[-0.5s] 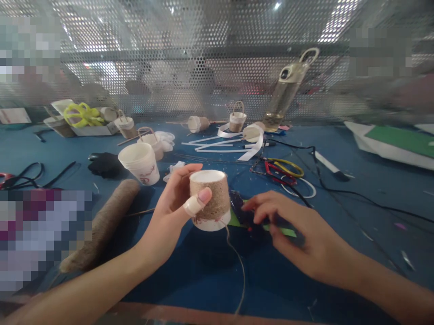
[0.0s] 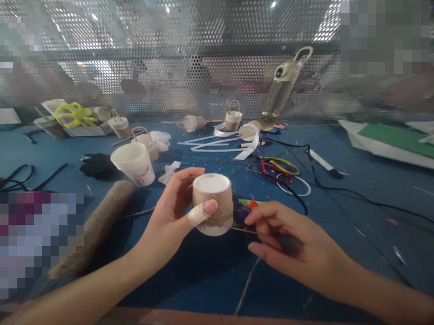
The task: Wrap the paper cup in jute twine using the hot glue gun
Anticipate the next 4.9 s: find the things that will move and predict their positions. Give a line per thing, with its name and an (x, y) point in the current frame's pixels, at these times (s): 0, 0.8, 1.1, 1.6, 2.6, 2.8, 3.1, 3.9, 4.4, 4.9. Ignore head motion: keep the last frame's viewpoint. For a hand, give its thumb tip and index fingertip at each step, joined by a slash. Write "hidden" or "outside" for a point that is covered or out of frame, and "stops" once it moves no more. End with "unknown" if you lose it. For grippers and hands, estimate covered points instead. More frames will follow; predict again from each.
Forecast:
twine-wrapped paper cup: (213, 204) (219, 209) (222, 212) (226, 215) (227, 217) (226, 216) (225, 216) (229, 219) (216, 217) (206, 207)
loose strand of jute twine: (258, 258) (267, 248) (268, 251) (269, 252) (269, 255) (268, 255) (271, 257) (273, 258) (264, 262) (250, 258)
left hand: (214, 200)/(204, 175) (218, 201)/(210, 177) (218, 203)/(213, 177) (219, 206)/(216, 179) (219, 211)/(219, 181) (216, 207)/(217, 179) (215, 199)/(214, 176) (214, 209)/(221, 183) (215, 202)/(219, 182) (200, 186)/(208, 170)
right hand: (250, 245)/(247, 227) (251, 221)/(253, 229) (251, 221)/(255, 231) (252, 221)/(256, 232) (251, 222)/(255, 232) (249, 222)/(254, 231) (252, 221)/(256, 230) (253, 221)/(256, 230) (241, 225)/(244, 232) (230, 215)/(238, 225)

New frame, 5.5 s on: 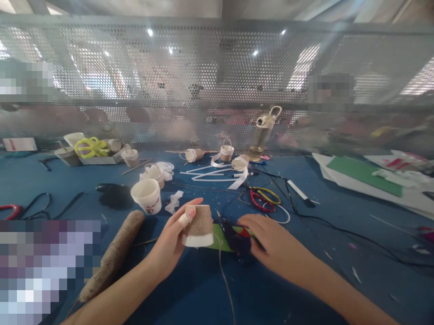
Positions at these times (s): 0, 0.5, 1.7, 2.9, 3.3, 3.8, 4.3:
blue hot glue gun: (238, 239) (257, 227) (262, 245) (261, 257) stops
loose strand of jute twine: (222, 271) (221, 268) (212, 271) (217, 273) (219, 272) stops
right hand: (254, 237)/(238, 228) (269, 234)/(255, 227) (250, 246)/(263, 249) (249, 253)/(262, 254) (252, 255)/(263, 255) (252, 252)/(265, 255) (255, 252)/(265, 254)

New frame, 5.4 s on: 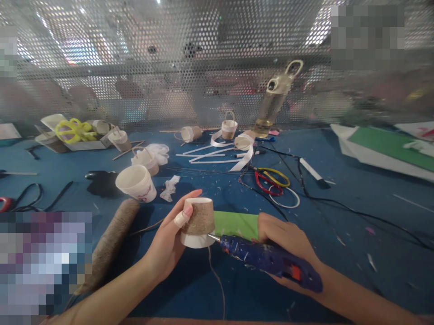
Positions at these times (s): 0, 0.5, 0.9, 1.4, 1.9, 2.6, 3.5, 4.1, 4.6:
blue hot glue gun: (267, 259) (269, 256) (268, 254) (269, 258) (268, 254) (265, 260) (238, 227) stops
loose strand of jute twine: (215, 274) (210, 273) (207, 272) (215, 273) (209, 273) (224, 272) (207, 272) (232, 262) (252, 248)
left hand: (191, 202)/(199, 192) (187, 200)/(196, 190) (187, 199)/(196, 190) (191, 201)/(198, 192) (189, 199)/(196, 190) (196, 205)/(197, 192) (182, 198)/(189, 188) (194, 209)/(195, 191) (196, 209)/(197, 193)
right hand: (258, 244)/(270, 252) (261, 247)/(273, 251) (264, 246)/(272, 250) (261, 244)/(273, 252) (261, 247)/(273, 250) (258, 242)/(267, 251) (234, 260)/(232, 209) outside/(233, 261) (242, 236)/(242, 246)

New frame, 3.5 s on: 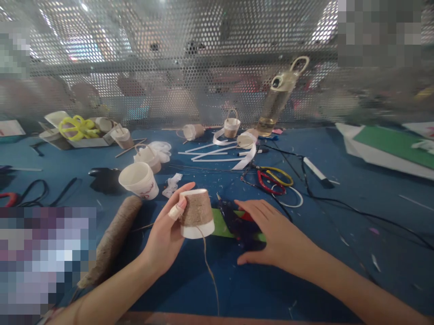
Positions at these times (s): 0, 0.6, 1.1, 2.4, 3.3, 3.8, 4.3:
twine-wrapped paper cup: (197, 214) (204, 218) (205, 219) (216, 230) (221, 239) (218, 240) (212, 228)
loose strand of jute twine: (210, 269) (235, 260) (255, 246) (256, 250) (264, 278) (262, 278) (269, 283)
left hand: (185, 195)/(192, 185) (197, 206)/(197, 189) (199, 206)/(200, 190) (206, 213)/(211, 195) (208, 226)/(219, 204) (216, 236)/(221, 205) (207, 214)/(212, 196)
right hand: (236, 257)/(234, 207) outside/(236, 259) (245, 234)/(245, 244) (244, 235)/(250, 249) (242, 242)/(250, 255) (240, 244)/(244, 254) (243, 249)/(240, 254)

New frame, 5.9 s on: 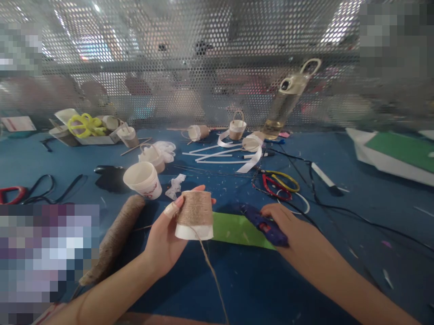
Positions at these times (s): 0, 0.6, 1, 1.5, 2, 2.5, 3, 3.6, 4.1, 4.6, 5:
twine-wrapped paper cup: (195, 215) (200, 219) (203, 224) (204, 225) (208, 226) (205, 222) stops
blue hot glue gun: (264, 226) (288, 258) (285, 266) (283, 269) (282, 275) (282, 271) (278, 272) (276, 272) (275, 274) (275, 275) (279, 270)
loose strand of jute twine: (212, 268) (213, 268) (219, 272) (227, 274) (234, 275) (232, 273) (237, 274) (237, 275) (238, 276) (242, 279) (235, 274)
left hand: (184, 194)/(202, 188) (190, 197)/(205, 191) (194, 202)/(210, 195) (200, 204)/(208, 194) (205, 207)/(211, 194) (202, 205)/(206, 193) (207, 209)/(206, 194) (210, 209)/(207, 195) (209, 210)/(206, 195) (210, 213)/(208, 197) (203, 206)/(206, 194)
right hand: (274, 230)/(262, 222) (267, 254)/(275, 257) (266, 258)/(276, 261) (266, 254)/(278, 261) (270, 247)/(278, 262) (270, 250)/(279, 260) (266, 247)/(277, 262) (266, 247)/(274, 262) (269, 250)/(274, 262) (267, 248)/(276, 264) (275, 252)/(282, 260)

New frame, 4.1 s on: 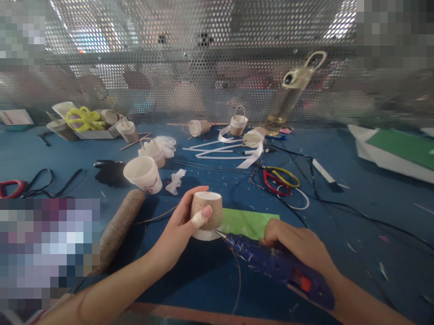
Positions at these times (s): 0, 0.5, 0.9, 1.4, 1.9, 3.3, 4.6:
twine-wrapped paper cup: (207, 216) (208, 217) (205, 215) (208, 215) (205, 214) (206, 214) (216, 223)
blue hot glue gun: (275, 265) (275, 267) (279, 262) (273, 266) (277, 260) (244, 233) (244, 233)
loose strand of jute twine: (239, 268) (242, 270) (235, 266) (241, 269) (235, 265) (233, 268) (255, 242)
left hand: (210, 204)/(207, 190) (211, 207)/(208, 192) (204, 200)/(206, 189) (211, 205)/(207, 190) (204, 200)/(205, 189) (207, 203)/(204, 186) (214, 211)/(216, 193)
right hand: (269, 243)/(274, 254) (267, 241)/(276, 256) (275, 245)/(282, 253) (267, 241)/(276, 256) (272, 244)/(280, 252) (265, 323)/(247, 275) (253, 235)/(257, 250)

